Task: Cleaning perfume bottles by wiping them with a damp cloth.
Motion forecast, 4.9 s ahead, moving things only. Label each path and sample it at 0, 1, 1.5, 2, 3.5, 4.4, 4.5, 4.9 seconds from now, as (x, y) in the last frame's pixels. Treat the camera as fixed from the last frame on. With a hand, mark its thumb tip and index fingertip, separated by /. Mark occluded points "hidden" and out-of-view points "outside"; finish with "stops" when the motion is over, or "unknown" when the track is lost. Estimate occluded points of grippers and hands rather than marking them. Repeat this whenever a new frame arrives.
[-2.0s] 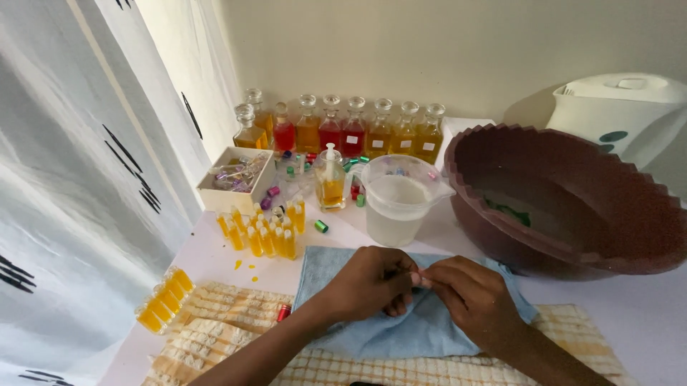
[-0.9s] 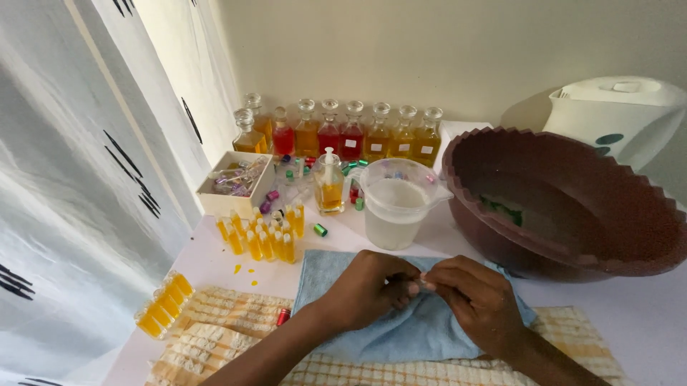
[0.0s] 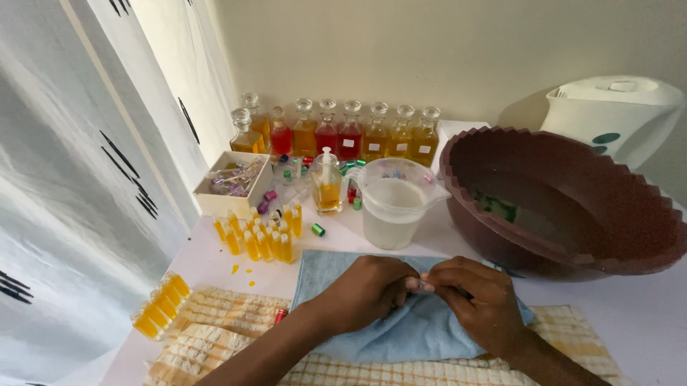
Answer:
left hand: (415, 283)/(412, 295) (409, 286)/(412, 289) (413, 290)/(416, 285) (425, 287)/(421, 280) (413, 276)/(414, 272) (426, 287)/(424, 290) (426, 288)/(424, 289) (426, 285)/(424, 281)
right hand: (428, 284)/(426, 283) (426, 286)/(423, 279) (429, 288)/(432, 260) (425, 288)/(436, 280) (425, 277)/(426, 279) (433, 278)/(429, 275) stops

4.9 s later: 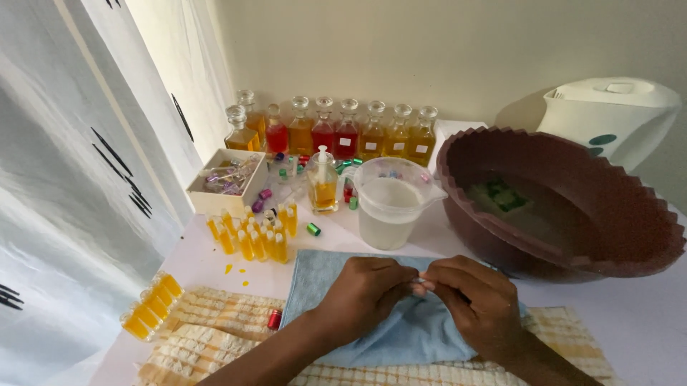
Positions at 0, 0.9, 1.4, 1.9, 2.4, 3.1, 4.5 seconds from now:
left hand: (421, 287)/(420, 283) (422, 273)/(416, 296) (418, 267)/(406, 301) (417, 275)/(398, 297) (411, 283)/(399, 291) (413, 254)/(402, 302) (419, 268)/(405, 306)
right hand: (425, 283)/(422, 274) (424, 286)/(420, 275) (424, 280)/(422, 279) (420, 283)/(418, 282) (417, 286)/(417, 285) (418, 280)/(421, 281) (421, 287)/(428, 291)

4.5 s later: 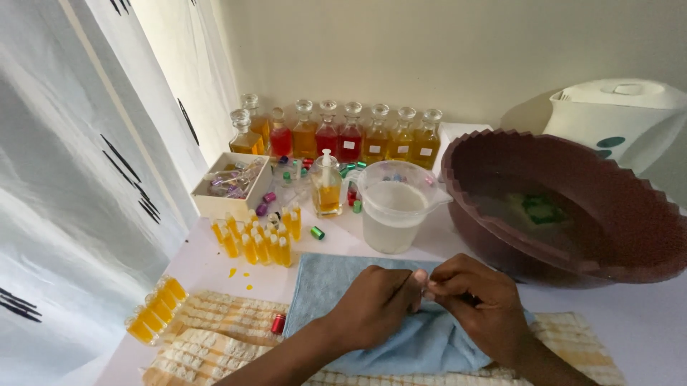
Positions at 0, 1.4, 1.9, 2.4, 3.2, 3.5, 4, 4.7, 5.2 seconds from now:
light blue cloth: (414, 330) (426, 326) (403, 327) (403, 326) (406, 322) (404, 322) stops
small empty clear vial: (422, 287) (412, 289) (410, 273) hidden hidden hidden hidden hidden hidden
left hand: (424, 272)/(410, 310) (423, 289)/(418, 295) (414, 270)/(412, 278) (411, 285)/(410, 295) (413, 284)/(416, 295) (417, 287)/(421, 290) (415, 283)/(413, 288) (403, 284)/(409, 264) (400, 286)/(404, 269)
right hand: (426, 291)/(433, 295) (481, 261)/(463, 245) (429, 319)/(417, 275) (427, 295)/(427, 280) (426, 293)/(429, 288) (431, 289)/(435, 295) (424, 293)/(425, 288) (413, 297)/(418, 277) (425, 285)/(417, 282)

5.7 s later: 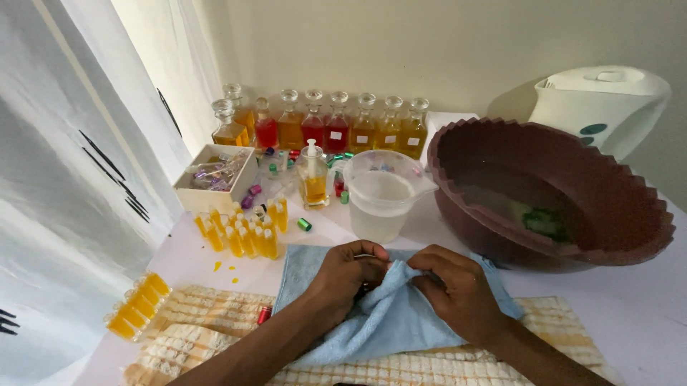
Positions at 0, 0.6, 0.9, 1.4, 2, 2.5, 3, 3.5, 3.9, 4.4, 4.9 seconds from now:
left hand: (387, 270)/(384, 261) (397, 264)/(387, 255) (384, 279)/(391, 258) (383, 280)/(392, 260) (386, 277)/(393, 260) (402, 273)/(393, 264) (395, 272)/(396, 258) (402, 272)/(396, 257) (396, 272)/(392, 253) (400, 271)/(404, 258) (414, 283)/(410, 278)
right hand: (413, 279)/(408, 270) (407, 282)/(408, 267) (409, 277)/(405, 266) (407, 281)/(404, 270) (409, 281)/(405, 279) (422, 280)/(412, 280) (416, 273)/(406, 270) (430, 272)/(418, 271) (419, 272)/(412, 267) (428, 279)/(413, 266) (429, 273)/(413, 268)

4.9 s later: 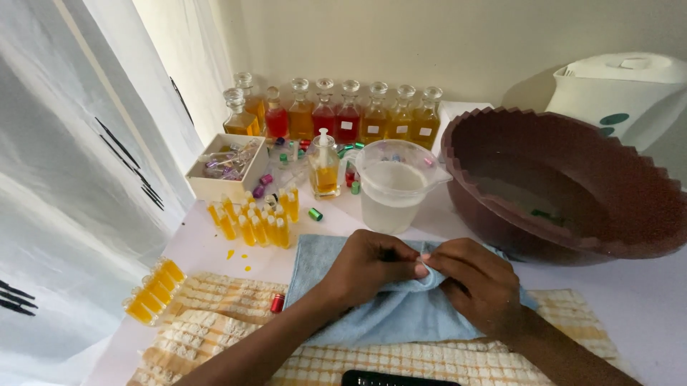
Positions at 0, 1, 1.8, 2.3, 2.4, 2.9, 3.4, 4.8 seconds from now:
light blue cloth: (406, 300) (391, 300) (394, 295) stops
small empty clear vial: (420, 261) (396, 248) (261, 192) hidden hidden hidden hidden hidden
small translucent roller plug: hidden hidden (429, 240) (424, 249) (425, 247) (430, 248) (419, 256) (406, 234)
small vial of yellow perfume: (174, 271) (174, 271) (174, 271) (174, 271) (177, 271) (179, 238) (316, 267) (397, 248)
left hand: (427, 272)/(422, 267) (397, 238)/(399, 243) (259, 197)/(262, 187) (192, 264)/(186, 233) (185, 265)/(190, 231) (175, 237)/(182, 202) (314, 257)/(332, 223) (400, 260)/(396, 248)
right hand: (443, 263)/(427, 257) (406, 293)/(401, 244) (429, 247)/(425, 233) (419, 254)/(418, 243) (420, 256)/(417, 243) (425, 255)/(424, 244) (417, 260)/(430, 258) (409, 234)/(404, 228)

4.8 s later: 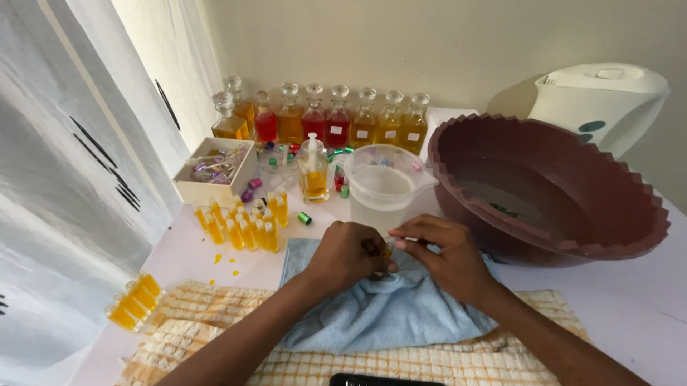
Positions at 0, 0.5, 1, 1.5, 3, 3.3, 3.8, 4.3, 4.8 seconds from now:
small translucent roller plug: (393, 239) (389, 239) (389, 247) (386, 246) hidden (203, 195) (209, 222) hidden hidden
small vial of yellow perfume: (384, 253) (382, 252) (384, 258) hidden (240, 179) (210, 206) (215, 235) (219, 233) (222, 235)
left hand: (388, 264)/(384, 253) (390, 265)/(384, 256) (389, 263)/(383, 257) (386, 262)/(381, 257) (255, 199)/(256, 184) (212, 221)/(221, 202) (205, 242)/(224, 223) (212, 237)/(223, 223) (216, 241)/(228, 227)
right hand: (396, 239)/(391, 233) (392, 243)/(389, 237) (389, 249)/(390, 242) (387, 249)/(388, 245) (396, 249)/(393, 243) (395, 252)/(390, 248) (394, 256)/(392, 253) (392, 259)/(392, 255) (392, 262)/(391, 256)

